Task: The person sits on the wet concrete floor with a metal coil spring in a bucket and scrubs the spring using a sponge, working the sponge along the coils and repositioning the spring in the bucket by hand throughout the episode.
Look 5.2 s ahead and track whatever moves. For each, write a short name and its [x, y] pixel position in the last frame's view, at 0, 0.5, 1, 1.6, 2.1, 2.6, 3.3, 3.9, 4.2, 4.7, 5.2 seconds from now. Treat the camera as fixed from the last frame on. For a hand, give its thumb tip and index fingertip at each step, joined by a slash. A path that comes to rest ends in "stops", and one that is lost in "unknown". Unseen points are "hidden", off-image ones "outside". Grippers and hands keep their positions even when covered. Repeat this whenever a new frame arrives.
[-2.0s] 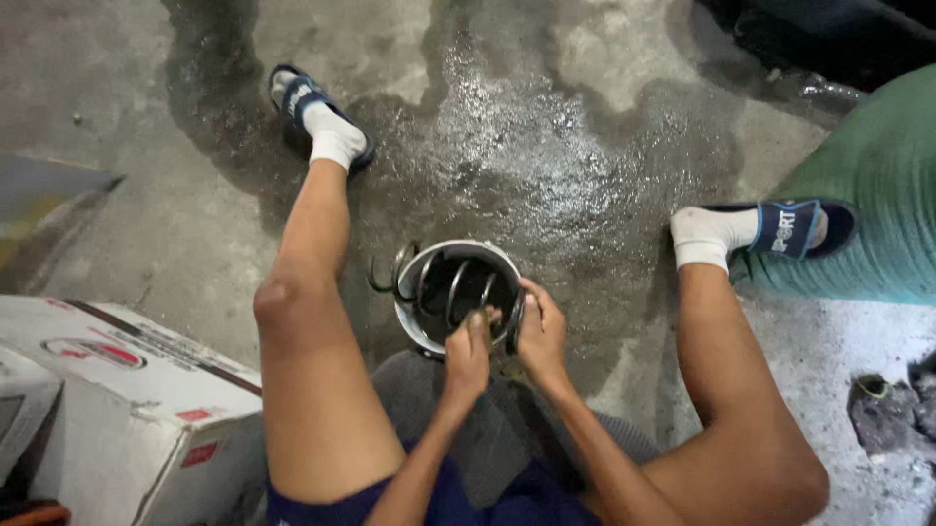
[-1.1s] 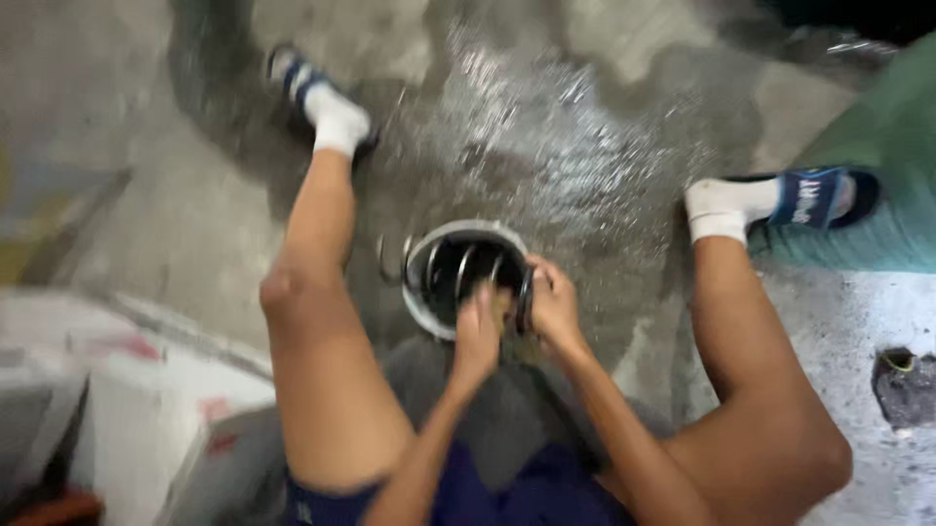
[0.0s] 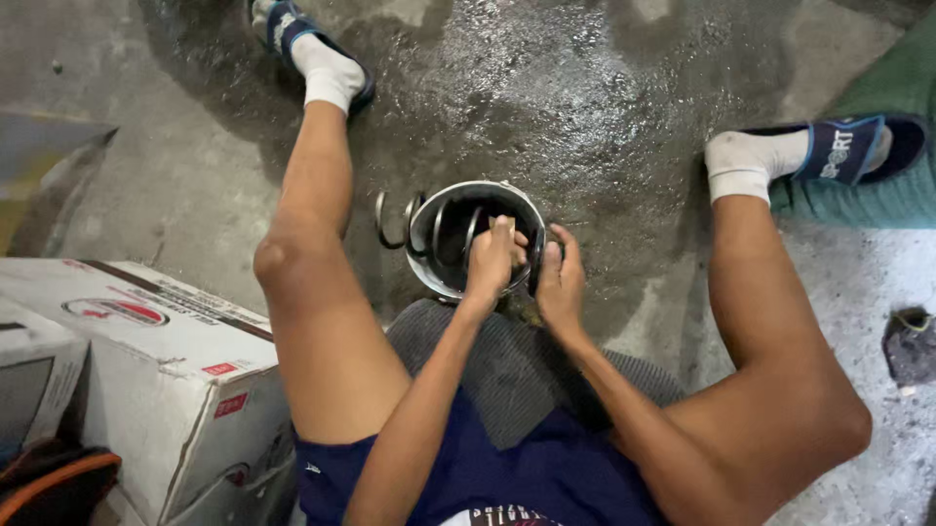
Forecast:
small olive-yellow scrubbing sponge: [503, 226] [507, 222] [501, 226] [499, 242] [500, 238] [502, 235] [515, 248] [488, 288] [505, 263] [484, 277] [498, 270]
left hand: [500, 218]/[522, 245] [512, 216]/[530, 231] [503, 217]/[518, 235] [499, 232]/[513, 240] [499, 221]/[517, 229] [498, 220]/[515, 225] [515, 237]/[527, 242] [503, 297]/[499, 276] [503, 274]/[497, 257] [483, 284]/[468, 263] [496, 302]/[492, 270]
right hand: [553, 244]/[553, 227] [558, 248]/[553, 232] [549, 242]/[545, 229] [546, 245]/[542, 228] [547, 242]/[541, 228] [548, 244]/[542, 230] [556, 251]/[553, 233] [560, 263]/[555, 247] [554, 260]/[551, 243] [539, 259]/[538, 239] [538, 258]/[537, 236]

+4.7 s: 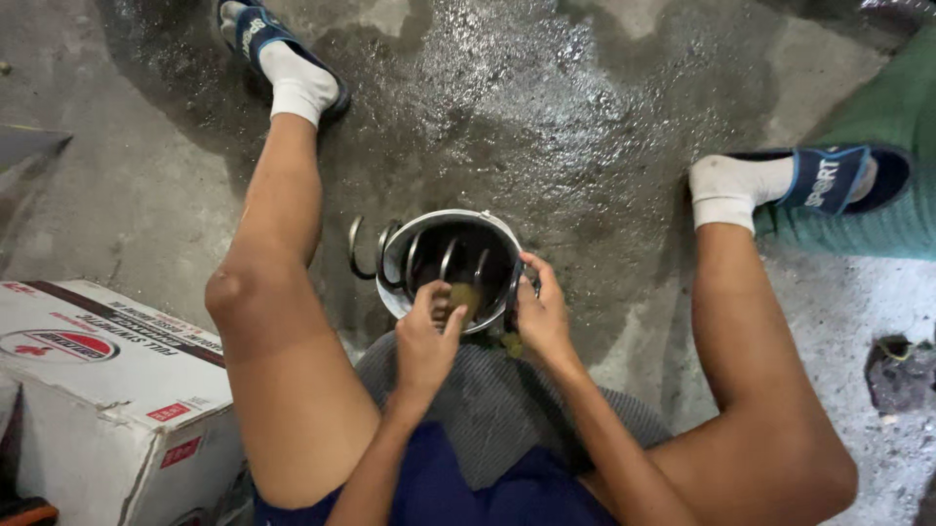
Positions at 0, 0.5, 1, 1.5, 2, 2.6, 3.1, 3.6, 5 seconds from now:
small olive-yellow scrubbing sponge: [464, 300] [477, 294] [474, 309] [478, 284] [476, 287] [473, 299] [476, 303] [475, 283] [477, 288]
left hand: [462, 307]/[447, 285] [475, 326]/[472, 294] [473, 335]/[467, 303] [475, 305]/[475, 277] [475, 303]/[469, 281] [472, 316]/[467, 292] [474, 308]/[468, 282] [474, 285]/[480, 274] [479, 310]/[472, 277]

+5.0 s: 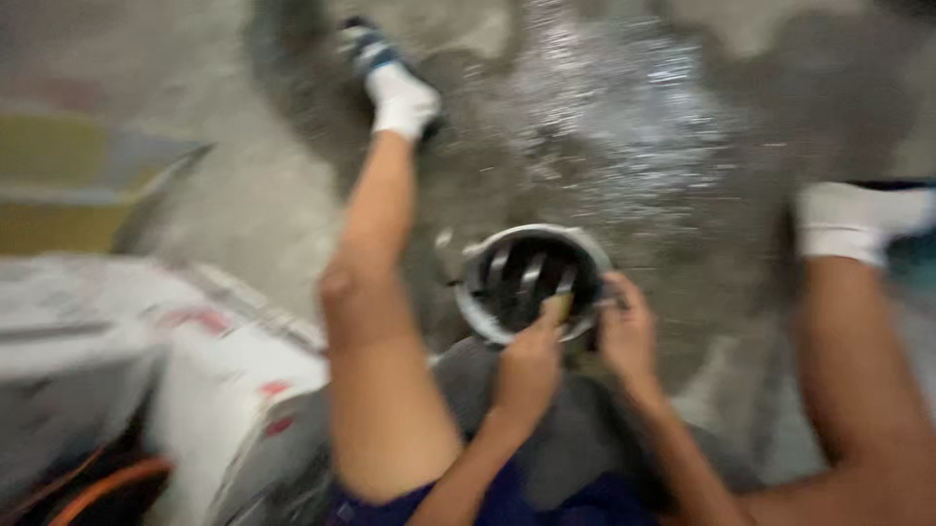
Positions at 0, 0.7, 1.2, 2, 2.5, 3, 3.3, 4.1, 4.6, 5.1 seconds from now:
small olive-yellow scrubbing sponge: [557, 307] [551, 313] [567, 277] [563, 286] [568, 281] [555, 289] [550, 305] [567, 319] [561, 303] [546, 300]
left hand: [558, 329]/[552, 296] [552, 317]/[557, 309] [569, 279]/[569, 270] [562, 307]/[558, 288] [567, 294]/[566, 274] [560, 296]/[562, 279] [556, 311]/[562, 296] [568, 311]/[573, 315] [560, 314]/[556, 294] [551, 301]/[543, 287]
right hand: [609, 302]/[608, 277] [606, 301]/[605, 276] [606, 300]/[603, 274] [605, 306]/[602, 279] [603, 307]/[600, 282] [598, 305]/[595, 279] [597, 306]/[595, 281] [618, 308]/[615, 285] [610, 303]/[607, 277] [592, 298]/[588, 271]

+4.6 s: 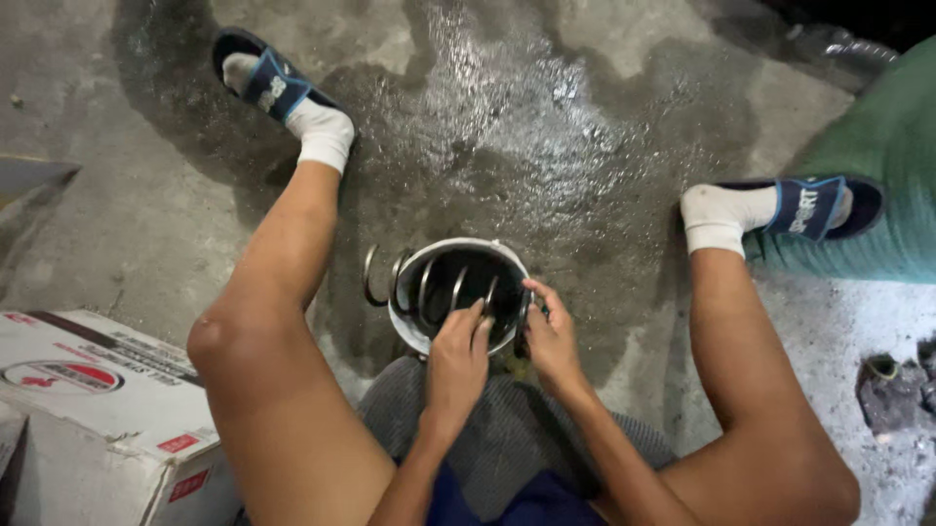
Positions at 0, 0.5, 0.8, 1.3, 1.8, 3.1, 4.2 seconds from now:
small olive-yellow scrubbing sponge: [484, 311] [469, 310] [472, 307] [487, 315] [461, 326] [471, 347] [487, 274]
left hand: [484, 322]/[479, 303] [474, 310]/[466, 297] [479, 316]/[471, 295] [486, 333]/[486, 309] [456, 315]/[469, 317] [458, 324]/[490, 331] [478, 291]/[481, 272]
right hand: [530, 306]/[524, 282] [513, 302]/[508, 278] [540, 311]/[544, 289] [630, 294]/[617, 347] [616, 302]/[606, 347] [540, 321]/[557, 334] [536, 293]/[521, 311]

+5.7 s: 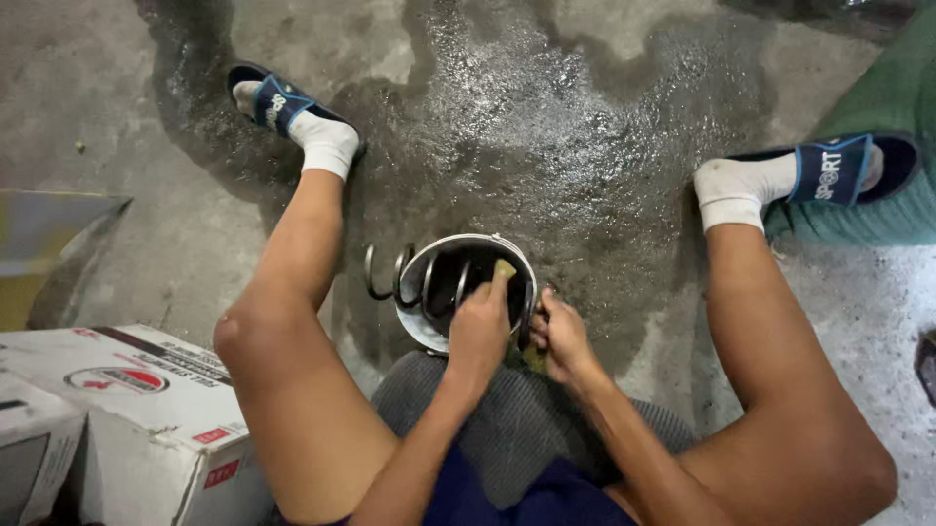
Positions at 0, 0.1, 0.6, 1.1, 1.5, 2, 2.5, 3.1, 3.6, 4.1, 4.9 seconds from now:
small olive-yellow scrubbing sponge: [503, 272] [502, 284] [496, 284] [505, 271] [491, 289] [491, 285] [486, 309] [490, 301] [491, 295] [500, 275] [503, 317]
left hand: [497, 301]/[501, 268] [495, 322]/[498, 286] [493, 313]/[493, 285] [498, 283]/[500, 275] [486, 332]/[483, 294] [498, 319]/[489, 287] [494, 343]/[480, 306] [500, 340]/[486, 305] [491, 317]/[485, 291] [498, 282]/[499, 267] [500, 330]/[503, 300]
right hand: [548, 288]/[540, 308] [549, 289]/[539, 312] [704, 277]/[574, 298] [553, 321]/[568, 335] [537, 310]/[529, 335] [533, 293]/[529, 325] [534, 294]/[530, 328] [535, 288]/[534, 324] [531, 290]/[528, 325] [528, 283]/[527, 319] [552, 278]/[549, 310]

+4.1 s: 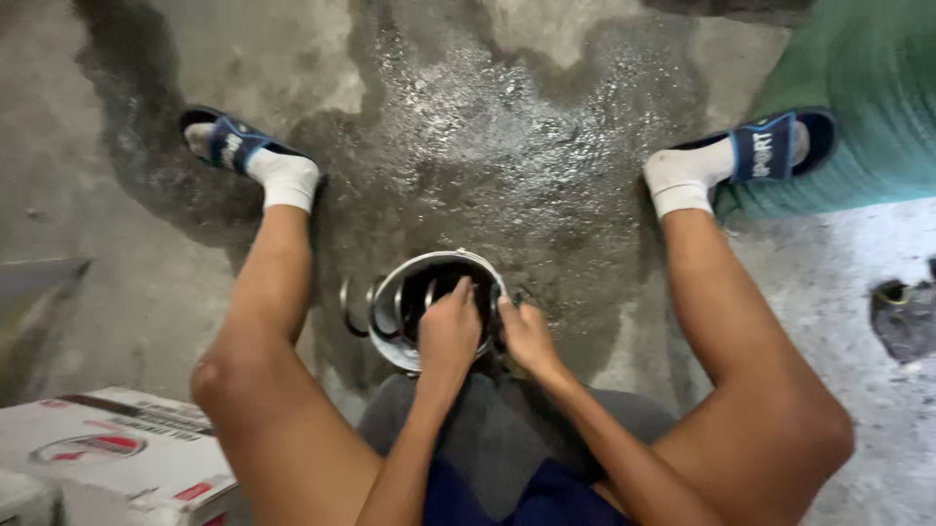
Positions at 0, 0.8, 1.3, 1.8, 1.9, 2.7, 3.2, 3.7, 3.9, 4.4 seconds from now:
metal coil spring: [421, 311] [441, 304] [432, 307] [433, 311] [433, 312] [435, 312] [433, 302] stops
small olive-yellow scrubbing sponge: [471, 288] [477, 329] [467, 288] [477, 316] [476, 317] [472, 333] [463, 345] [441, 343] [460, 340] hidden
left hand: [470, 295]/[469, 281] [476, 341]/[476, 312] [468, 295]/[463, 283] [469, 323]/[473, 308] [471, 326]/[470, 309] [477, 338]/[473, 344] [461, 345]/[452, 360] [457, 359]/[456, 359] [467, 348]/[469, 348] [480, 342]/[480, 341]
right hand: [500, 292]/[504, 327] [523, 284]/[525, 315] [515, 293]/[515, 321] [516, 301]/[517, 328] [518, 302]/[513, 325] [517, 303]/[520, 326] [515, 289]/[515, 314] [518, 283]/[510, 305] stops

